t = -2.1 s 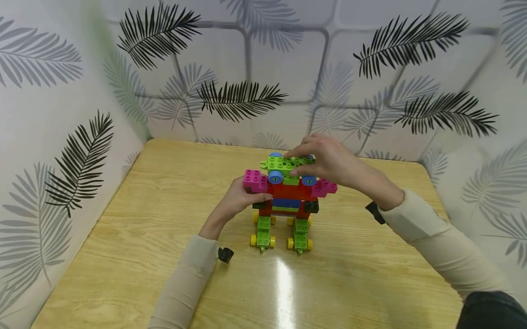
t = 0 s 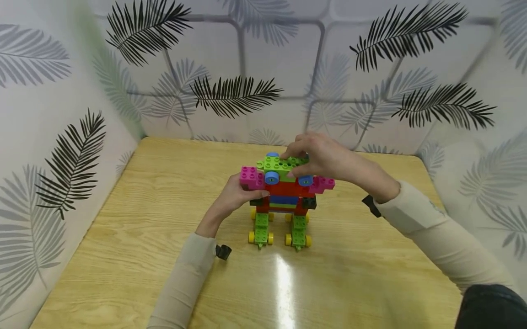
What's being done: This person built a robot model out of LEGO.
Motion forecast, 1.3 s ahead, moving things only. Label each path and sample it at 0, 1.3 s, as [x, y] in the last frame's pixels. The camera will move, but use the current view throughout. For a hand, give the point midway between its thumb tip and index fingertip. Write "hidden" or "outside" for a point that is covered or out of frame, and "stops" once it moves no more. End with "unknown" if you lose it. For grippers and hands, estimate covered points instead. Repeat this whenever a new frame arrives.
right hand: [285, 170] [286, 160]

